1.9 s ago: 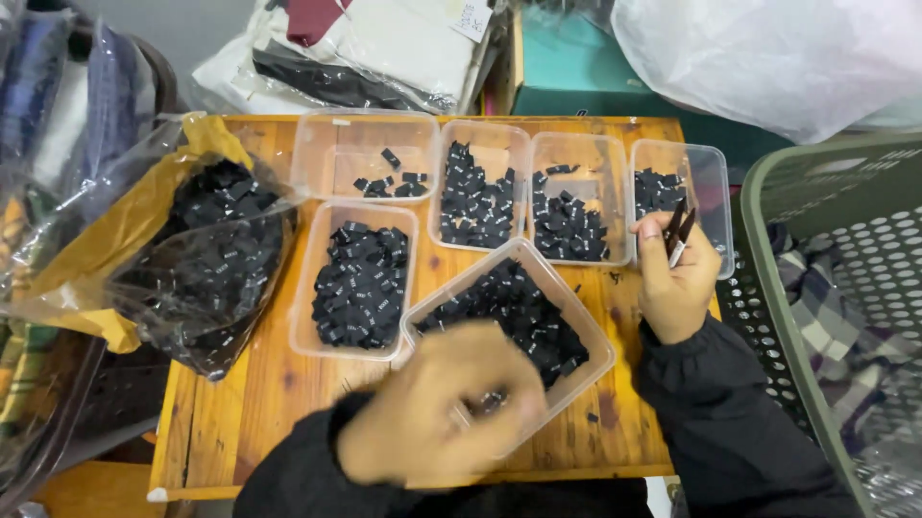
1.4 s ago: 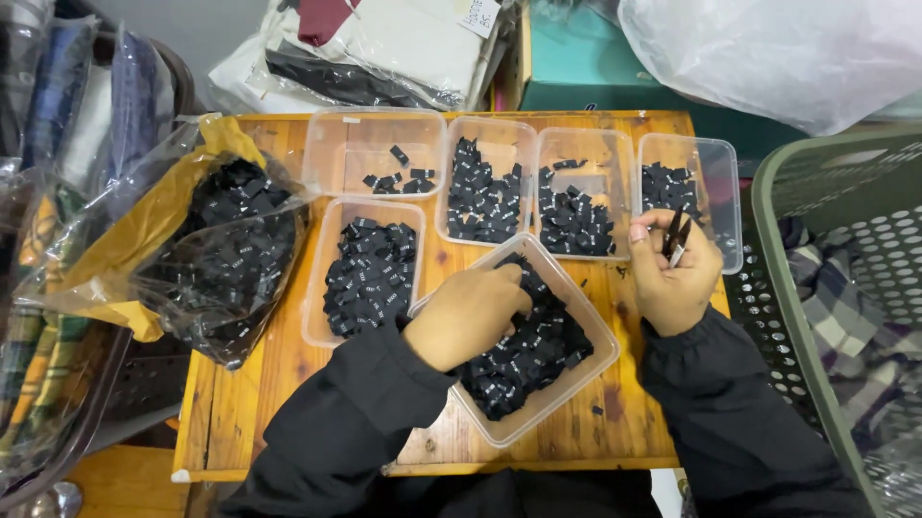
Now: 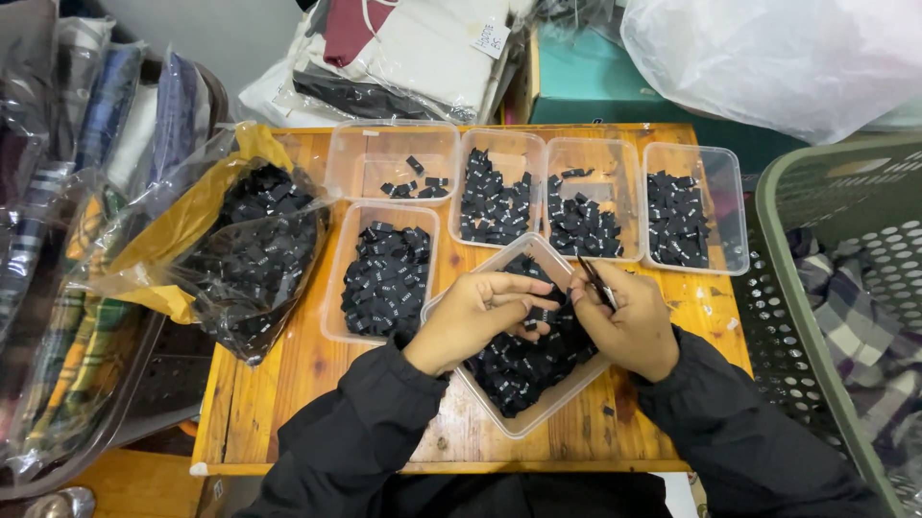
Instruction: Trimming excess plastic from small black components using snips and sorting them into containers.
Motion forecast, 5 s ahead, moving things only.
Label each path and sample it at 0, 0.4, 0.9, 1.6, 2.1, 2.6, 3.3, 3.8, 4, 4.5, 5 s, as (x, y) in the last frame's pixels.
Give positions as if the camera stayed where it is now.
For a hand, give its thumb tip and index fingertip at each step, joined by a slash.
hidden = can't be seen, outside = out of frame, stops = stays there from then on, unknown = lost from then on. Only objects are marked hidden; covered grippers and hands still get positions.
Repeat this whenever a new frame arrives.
black thread snips: (598, 285) (598, 296) (592, 301) (586, 307) (594, 310) (566, 333) (557, 330) stops
small black tag: (553, 296) (557, 294) (543, 295) (540, 300) (550, 323) (538, 312) stops
left hand: (529, 304)/(551, 286) (537, 304)/(547, 281) (541, 316)/(543, 263) (524, 287)/(543, 269) (546, 320)/(551, 312) (534, 313)/(533, 308) stops
right hand: (576, 292)/(570, 291) (568, 308)/(560, 294) (557, 308)/(554, 306) (556, 302)/(547, 299) (569, 300)/(557, 312) (570, 307)/(553, 342) (559, 303)/(550, 345) (562, 300)/(554, 344) (562, 295)/(563, 345) (566, 298)/(557, 341) (557, 298)/(558, 344)

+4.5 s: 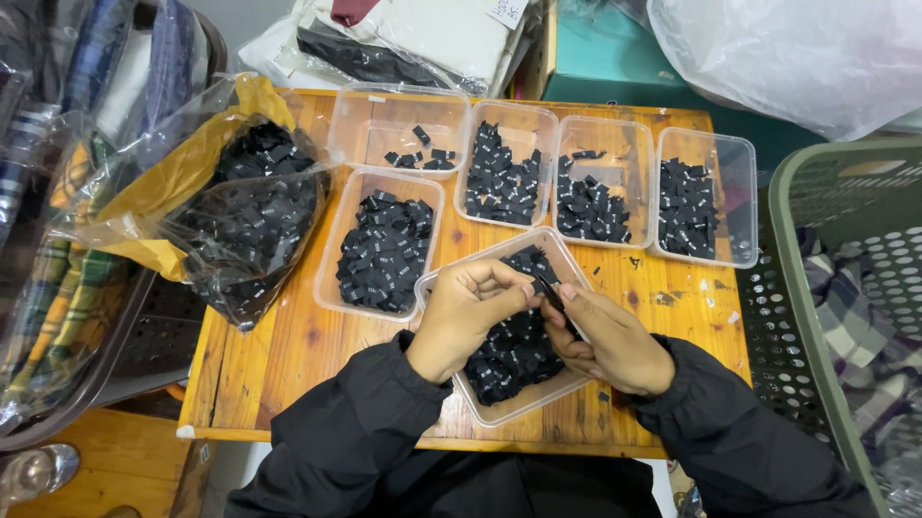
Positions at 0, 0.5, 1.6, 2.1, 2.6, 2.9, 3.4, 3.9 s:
black thread snips: (558, 308) (556, 308) (556, 309) (558, 307) (558, 307) (567, 298) (576, 285) (579, 284)
right hand: (571, 279)/(558, 323) (562, 279)/(559, 325) (564, 283)/(562, 328) (566, 282)/(559, 327) (564, 283)/(557, 328) (547, 307)/(539, 311) (554, 306)/(549, 301) (553, 303)/(548, 296)

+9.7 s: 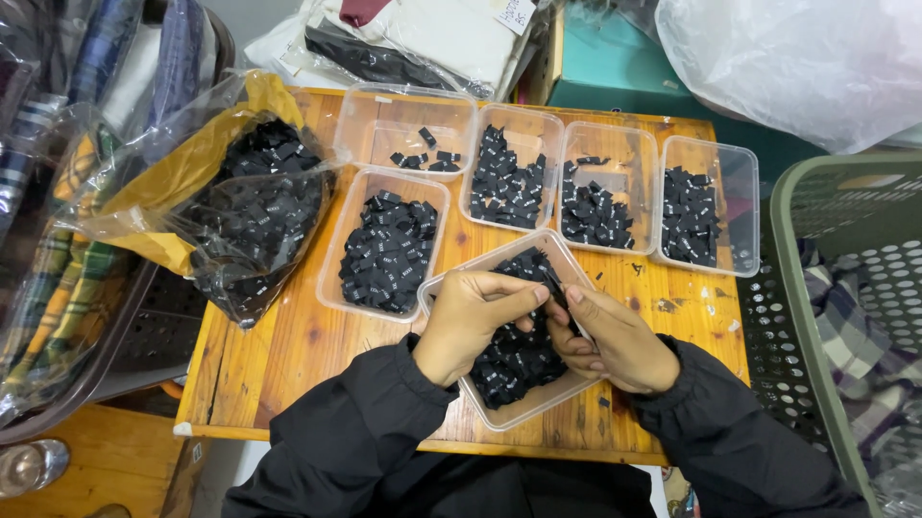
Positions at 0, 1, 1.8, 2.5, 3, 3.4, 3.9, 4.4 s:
black thread snips: (566, 307) (565, 306) (589, 295) (593, 279) (587, 282) (573, 285) (569, 287) (567, 291)
left hand: (549, 294)/(550, 283) (548, 291)/(549, 282) (539, 283)/(549, 275) (552, 300)/(553, 293) (534, 289)/(541, 278) (385, 226)/(383, 235) (500, 308)/(492, 299) (490, 342)/(491, 321)
right hand: (575, 280)/(556, 315) (570, 282)/(555, 317) (594, 270)/(564, 296) (563, 295)/(560, 292) (563, 296)/(555, 291) (556, 306)/(545, 297) (556, 304)/(540, 304) (552, 308)/(536, 304)

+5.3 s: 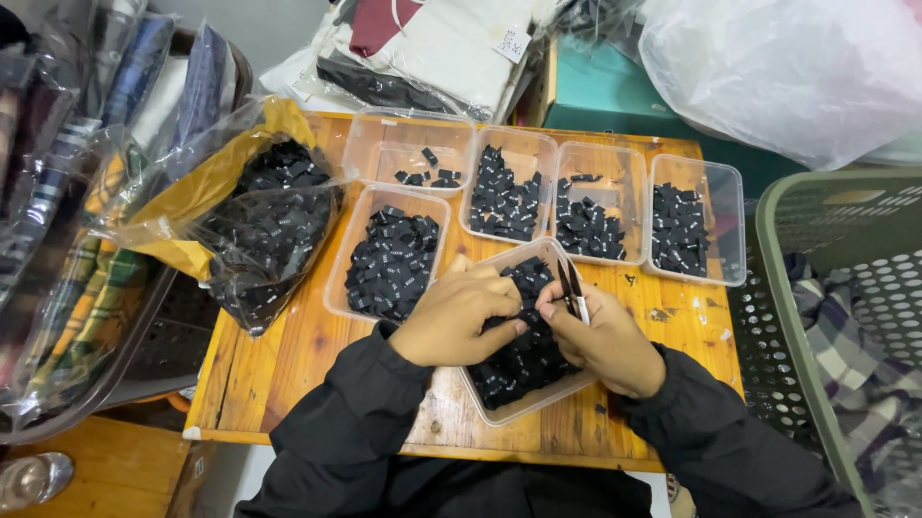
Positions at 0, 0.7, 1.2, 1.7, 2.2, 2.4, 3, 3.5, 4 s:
black thread snips: (573, 292) (574, 286) (575, 284) (581, 295) (562, 315) stops
small black tag: hidden (542, 309) (544, 294) stops
left hand: (523, 325)/(505, 330) (538, 315)/(534, 309) (543, 298)/(547, 308) (534, 295)/(545, 295) (528, 288)/(538, 282) (531, 288)/(541, 282) (529, 295)/(542, 286) stops
right hand: (545, 311)/(538, 297) (552, 302)/(548, 304) (555, 296)/(551, 299) (583, 273)/(552, 296) (561, 288)/(548, 326) stops

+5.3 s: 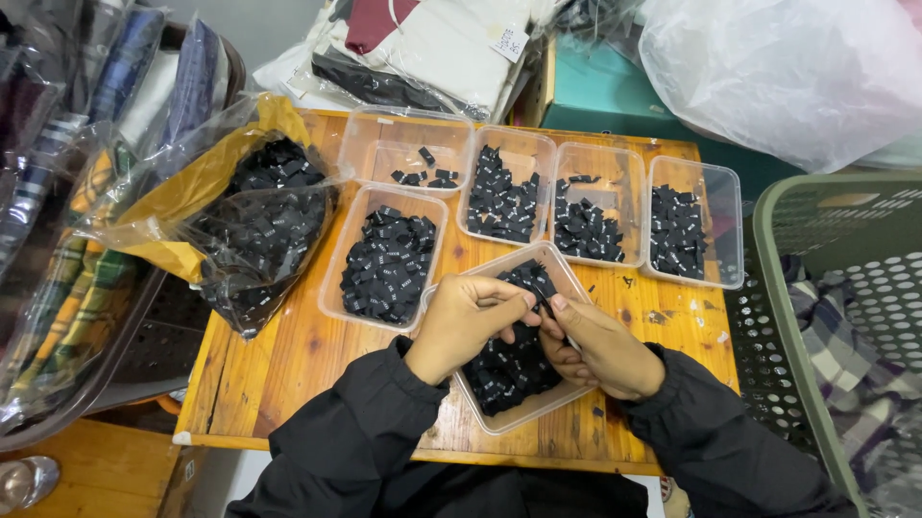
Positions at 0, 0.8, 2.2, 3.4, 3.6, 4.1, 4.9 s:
black thread snips: (559, 319) (576, 293) (581, 287) (576, 292) (577, 291) (578, 286) (556, 319)
left hand: (531, 304)/(540, 298) (536, 307)/(542, 296) (537, 302)/(537, 289) (543, 314)/(545, 313) (550, 323)/(543, 312) (539, 304)/(542, 297) (531, 303)/(534, 294)
right hand: (556, 293)/(553, 334) (543, 311)/(542, 305) (560, 296)/(557, 296) (548, 312)/(543, 304) (550, 307)/(544, 301) (559, 298)/(548, 301) (554, 291)/(548, 336)

